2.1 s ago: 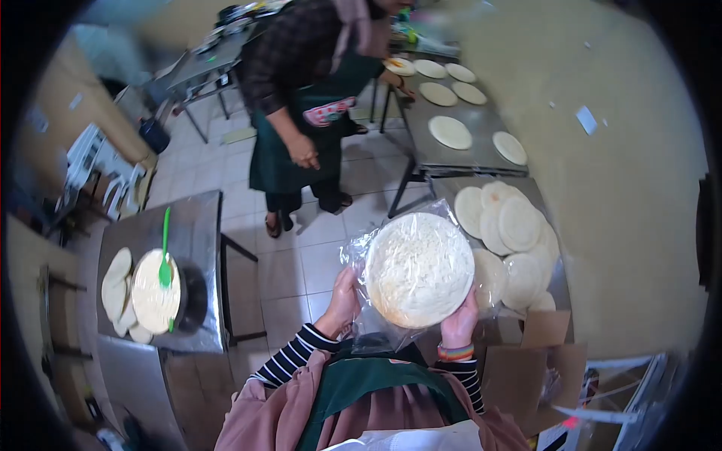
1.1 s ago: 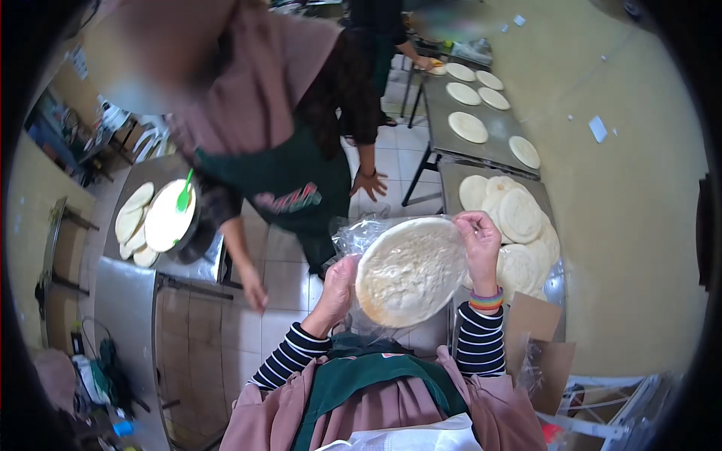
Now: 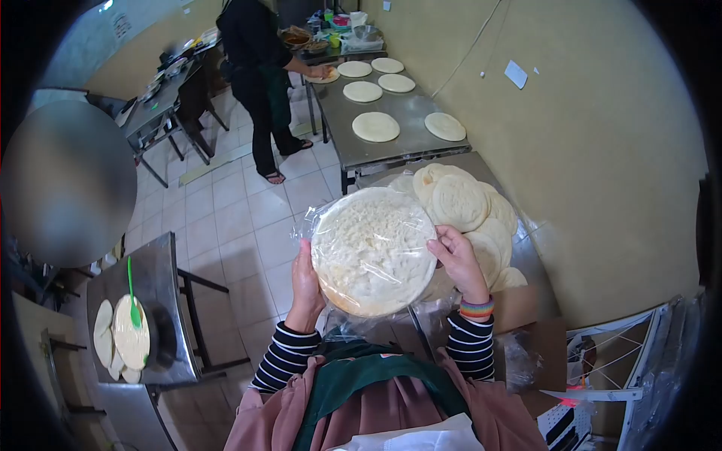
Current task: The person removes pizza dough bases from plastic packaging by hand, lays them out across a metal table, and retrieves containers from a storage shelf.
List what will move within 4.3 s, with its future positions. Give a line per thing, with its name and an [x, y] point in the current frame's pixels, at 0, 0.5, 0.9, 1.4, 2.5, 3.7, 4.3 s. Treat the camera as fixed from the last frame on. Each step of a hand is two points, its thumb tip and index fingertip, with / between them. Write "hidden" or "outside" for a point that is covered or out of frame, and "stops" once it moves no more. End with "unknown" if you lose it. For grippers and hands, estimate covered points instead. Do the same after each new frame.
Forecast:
pizza base with browned edge: [373, 251] [392, 176] [425, 174] [406, 194] [378, 206] [366, 234] [480, 190]
clear plastic bag: [371, 262] [373, 173] [392, 182] [410, 179] [391, 202] [370, 200] [325, 195]
left hand: [303, 239]/[330, 235] [311, 158]/[334, 163] [349, 153]/[371, 155] [359, 146]/[382, 157] [339, 153]/[360, 163] [332, 177]/[352, 188] [295, 171]/[294, 163]
right hand: [431, 241]/[426, 229] [449, 175]/[447, 167] [435, 203]/[450, 189] [468, 232]/[475, 225] [463, 228]/[460, 226] [397, 228]/[396, 214] [453, 209]/[470, 199]

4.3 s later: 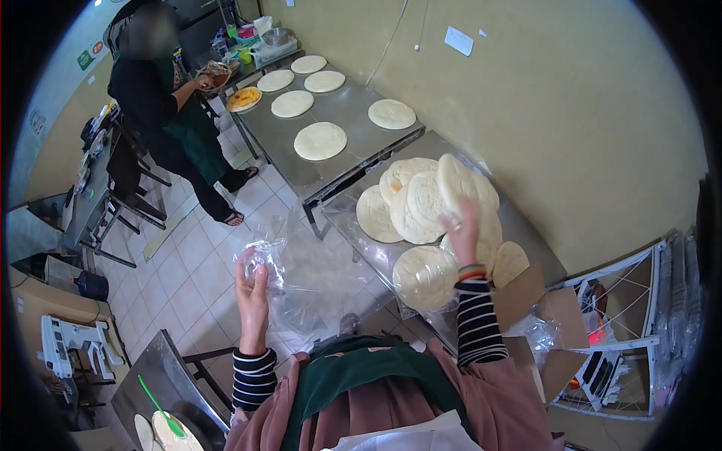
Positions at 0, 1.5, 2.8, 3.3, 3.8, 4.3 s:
clear plastic bag: [305, 276] [341, 270] [353, 281] [336, 291] [341, 282] [368, 280]
pale floury pizza base: [425, 277] [460, 233] [372, 274] [367, 265] [388, 271] [408, 310]
clear plastic bag: [420, 280] [470, 239] [399, 280] [388, 270] [404, 271] [415, 298]
left hand: [262, 266]/[256, 251] [326, 255]/[329, 239] [350, 268]/[342, 267] [343, 251]/[343, 253] [354, 259]/[359, 260] [395, 266]/[397, 288]
right hand: [439, 224]/[454, 207] [539, 255]/[526, 247] [456, 306]/[454, 299] [450, 302]/[450, 294] [464, 304]/[462, 305] [457, 315]/[456, 313]

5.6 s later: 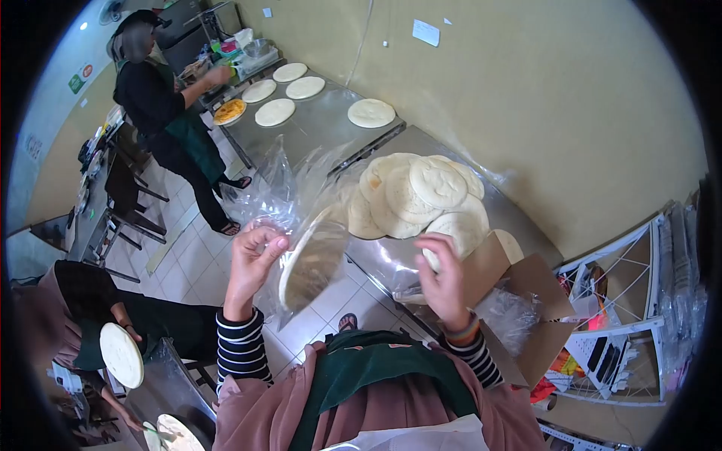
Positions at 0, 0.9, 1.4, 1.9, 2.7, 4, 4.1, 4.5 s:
clear plastic bag: [273, 203] [225, 198] [269, 247] [298, 211] [305, 262] [245, 213] [255, 234] [274, 249]
pale floury pizza base: [309, 262] [284, 259] [343, 165] [342, 235] [322, 226] [299, 239] [293, 245] [301, 253]
clear plastic bag: [312, 242] [275, 220] [320, 170] [325, 241] [313, 227] [311, 227] [309, 234] [325, 246]
left hand: [287, 240]/[284, 250] [207, 234]/[221, 245] [285, 246]/[283, 224] [306, 249]/[314, 235] [254, 245]/[281, 226] [254, 252]/[267, 238] [241, 248]/[263, 240] [236, 243]/[263, 237]
right hand: [421, 259]/[425, 241] [336, 221]/[331, 218] [410, 157]/[402, 156] [354, 210]/[365, 180] [389, 225]/[380, 217] [360, 211]/[358, 210] [372, 213]/[368, 215] [415, 213]/[413, 207]

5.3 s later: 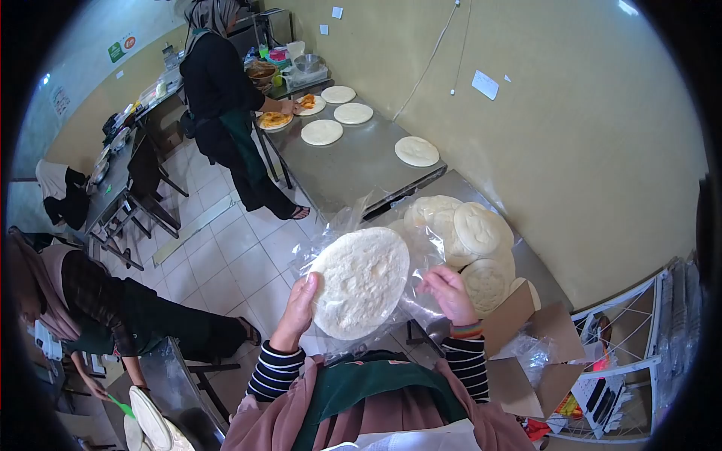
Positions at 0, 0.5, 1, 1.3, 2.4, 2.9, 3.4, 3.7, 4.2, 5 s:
clear plastic bag: [336, 259] [354, 265] [321, 283] [315, 266] [618, 343] [511, 361] [531, 409] outside outside outside
pale floury pizza base: [359, 283] [373, 307] [446, 252] [474, 226] [475, 232] stops
clear plastic bag: [384, 276] [387, 283] [343, 273] [328, 271] [615, 351] [512, 364] [530, 413] outside outside outside
open cardboard box: [528, 353] [528, 353] [528, 353] [528, 353] [528, 353] [529, 362] [515, 401] outside outside outside
left hand: [311, 273]/[333, 272] [322, 277]/[350, 280] [280, 259]/[302, 255] [318, 258]/[325, 254] [512, 367]/[522, 337] [501, 395]/[502, 391] [484, 437]/[494, 439] outside outside outside
right hand: [431, 280]/[422, 278] [410, 301]/[404, 287] [470, 258]/[472, 251] [446, 252]/[470, 220] [594, 378]/[603, 367] [498, 395]/[498, 387] [546, 446]/[561, 438] outside outside outside

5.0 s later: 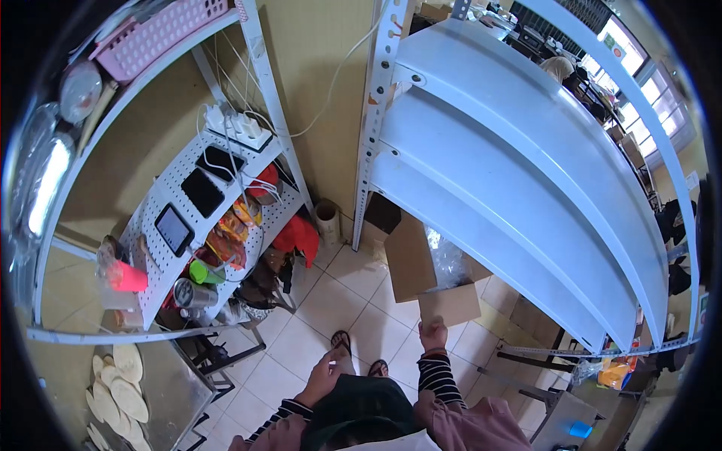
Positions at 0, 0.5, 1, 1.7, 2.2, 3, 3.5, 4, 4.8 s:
clear plastic bag: [447, 257] [409, 225] hidden hidden hidden hidden hidden hidden hidden
clear plastic bag: [449, 260] [412, 227] hidden hidden hidden hidden hidden hidden hidden
open cardboard box: [438, 265] [415, 242] [396, 229] stops
left hand: [340, 367]/[335, 351] [341, 354]/[339, 343] [350, 370]/[346, 363] [365, 394]/[354, 383] [274, 429]/[285, 417] unknown
right hand: [432, 322]/[435, 311] [393, 267]/[395, 258] [367, 219]/[364, 217] [371, 290]/[365, 289] [422, 359]/[422, 351] [302, 366]/[296, 359] [226, 379]/[226, 374] [213, 429]/[213, 425] [177, 445]/[180, 442]

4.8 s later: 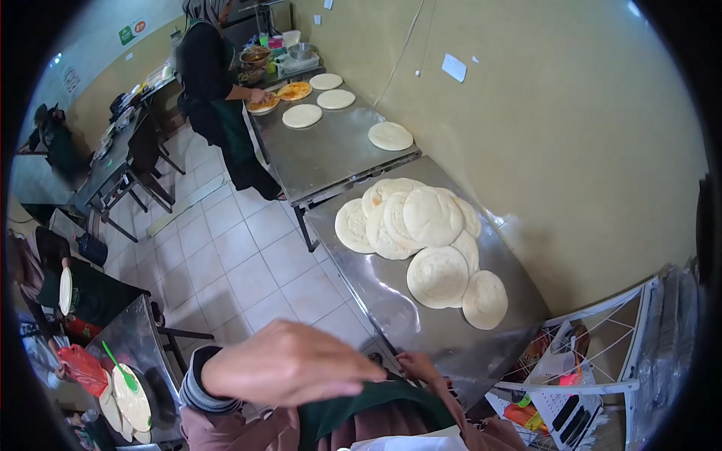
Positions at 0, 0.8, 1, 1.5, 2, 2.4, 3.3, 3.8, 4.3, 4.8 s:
round pizza base: [484, 299] [484, 299] [484, 299] [484, 300] [519, 313] [525, 307] stops
round pizza base: [437, 276] [437, 276] [437, 276] [437, 276] [437, 276] [439, 274] [501, 344] stops
round pizza base: hidden hidden hidden hidden hidden hidden [593, 250] [505, 356] [536, 249] [536, 249]
round pizza base: [463, 250] [463, 250] [463, 250] [463, 250] [463, 250] [463, 250] [463, 250] [459, 258] [463, 254] [432, 287]
round pizza base: hidden hidden hidden hidden [471, 286] [471, 286] [471, 286] [471, 286] [465, 286] [505, 272]
left hand: [365, 394]/[386, 379] [510, 378]/[533, 377] [480, 357]/[508, 361] [484, 259]/[487, 256] [418, 219]/[417, 206] [415, 206]/[403, 192] [478, 300]/[478, 295] [436, 272]/[428, 276] [438, 259]/[436, 265] [409, 288]/[409, 291]
right hand: [398, 362]/[397, 359] [394, 323]/[398, 320] [407, 318]/[405, 327] [484, 326]/[477, 327] [529, 325]/[531, 334] [453, 288]/[468, 291] [482, 352]/[483, 350] [462, 409]/[464, 411] [462, 302]/[461, 304] [515, 283]/[516, 286]

